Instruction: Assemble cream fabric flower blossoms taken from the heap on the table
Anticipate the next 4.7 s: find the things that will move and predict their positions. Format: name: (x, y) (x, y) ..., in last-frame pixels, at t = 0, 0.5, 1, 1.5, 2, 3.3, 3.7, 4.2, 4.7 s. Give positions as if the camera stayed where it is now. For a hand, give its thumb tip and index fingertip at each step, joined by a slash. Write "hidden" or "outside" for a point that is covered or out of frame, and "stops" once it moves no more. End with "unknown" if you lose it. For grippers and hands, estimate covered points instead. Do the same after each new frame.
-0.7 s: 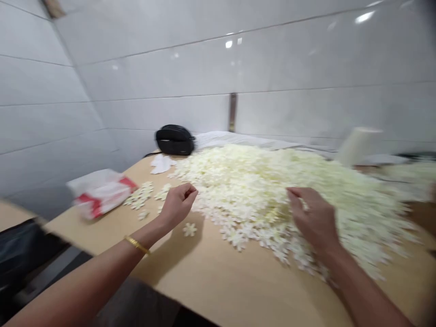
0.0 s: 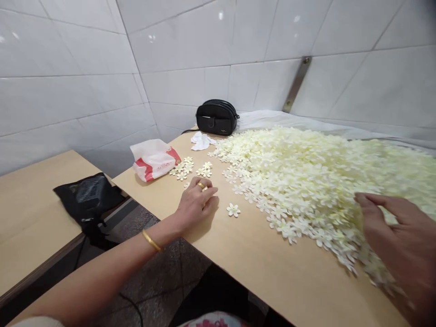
cream fabric flower blossom: (234, 210) (292, 262) (294, 257) (280, 254) (266, 252) hidden hidden (325, 194) (321, 201)
left hand: (215, 198)/(220, 194) (290, 274)/(304, 268) (305, 303)/(320, 290) (302, 297)/(325, 291) (267, 267)/(281, 258) (265, 264)/(277, 262) (288, 265)/(291, 271) (347, 196)/(341, 205) (328, 199)/(329, 196)
right hand: (363, 203)/(359, 197) (348, 221)/(334, 217) (338, 310)/(308, 266) (332, 315)/(304, 261) (323, 307)/(298, 267) (323, 302)/(290, 273) (318, 283)/(298, 268) (359, 201)/(341, 193) (345, 205)/(330, 196)

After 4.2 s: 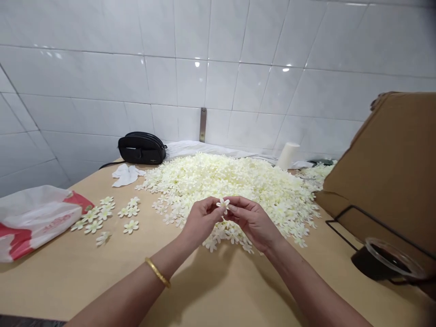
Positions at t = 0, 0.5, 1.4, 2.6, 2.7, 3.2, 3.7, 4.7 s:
left hand: (226, 205)/(228, 211) (223, 209)/(225, 206) (218, 212)/(217, 213) (218, 203)/(221, 212) (219, 202)/(221, 211) (221, 205)/(222, 212) (222, 206)/(222, 212) (226, 212)/(222, 211)
right hand: (231, 206)/(225, 203) (229, 210)/(222, 206) (223, 215)/(216, 217) (224, 211)/(218, 205) (225, 211)/(220, 210) (228, 208)/(221, 207) (225, 215)/(220, 204) (228, 206)/(226, 206)

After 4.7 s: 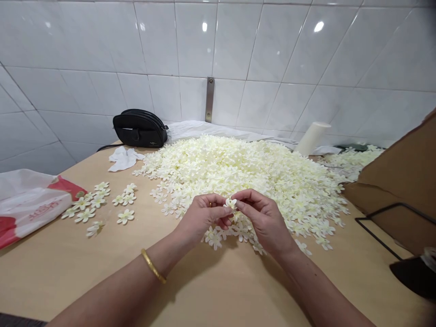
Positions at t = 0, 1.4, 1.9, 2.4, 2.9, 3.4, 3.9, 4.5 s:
cream fabric flower blossom: (230, 203) (222, 198) (224, 202) (227, 202) (223, 205) (225, 208) (228, 204) (217, 200)
left hand: (234, 208)/(229, 206) (226, 195)/(226, 200) (224, 194)/(226, 204) (229, 200)/(228, 203) (226, 197)/(222, 207) (229, 201)/(221, 206) (229, 203)/(219, 203) (220, 194)/(212, 197)
right hand: (237, 201)/(234, 200) (234, 210)/(222, 196) (237, 210)/(226, 209) (232, 207)/(226, 209) (236, 212)/(223, 209) (235, 207)/(228, 213) (236, 200)/(232, 206) (254, 175)/(250, 175)

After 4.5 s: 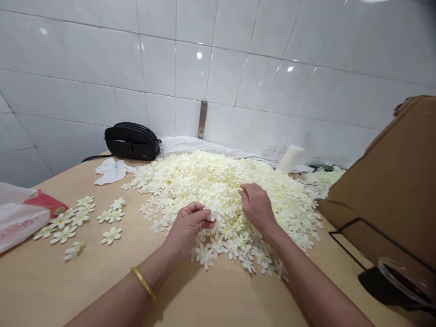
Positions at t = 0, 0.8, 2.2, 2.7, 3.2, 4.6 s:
left hand: (214, 210)/(207, 213) (217, 212)/(211, 213) (217, 213)/(214, 216) stops
right hand: (244, 192)/(241, 192) (243, 201)/(239, 206) (225, 222)/(217, 224) (226, 220)/(220, 225) (255, 201)/(249, 198) (225, 220)/(216, 221)

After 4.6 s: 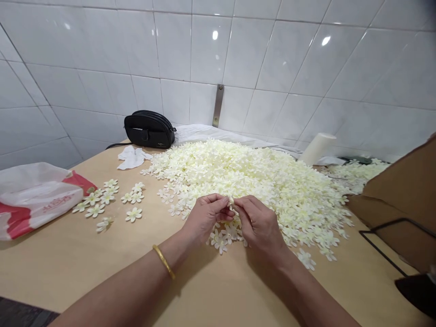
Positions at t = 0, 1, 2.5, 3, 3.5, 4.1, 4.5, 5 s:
right hand: (240, 208)/(231, 208) (243, 208)/(234, 211) (242, 206)/(236, 209) (242, 205)/(236, 209) (272, 190)/(267, 185) (243, 210)/(234, 209) (243, 207)/(237, 209) (246, 201)/(241, 205)

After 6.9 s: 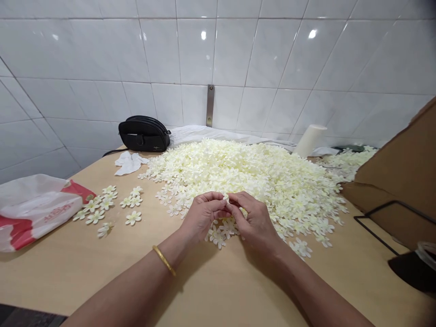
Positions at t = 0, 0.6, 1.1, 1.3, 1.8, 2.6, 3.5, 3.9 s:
right hand: (233, 205)/(223, 202) (237, 205)/(230, 210) (237, 203)/(231, 209) (237, 202)/(231, 208) (237, 202)/(229, 206) (238, 207)/(228, 207) (237, 202)/(228, 199) (237, 204)/(229, 207)

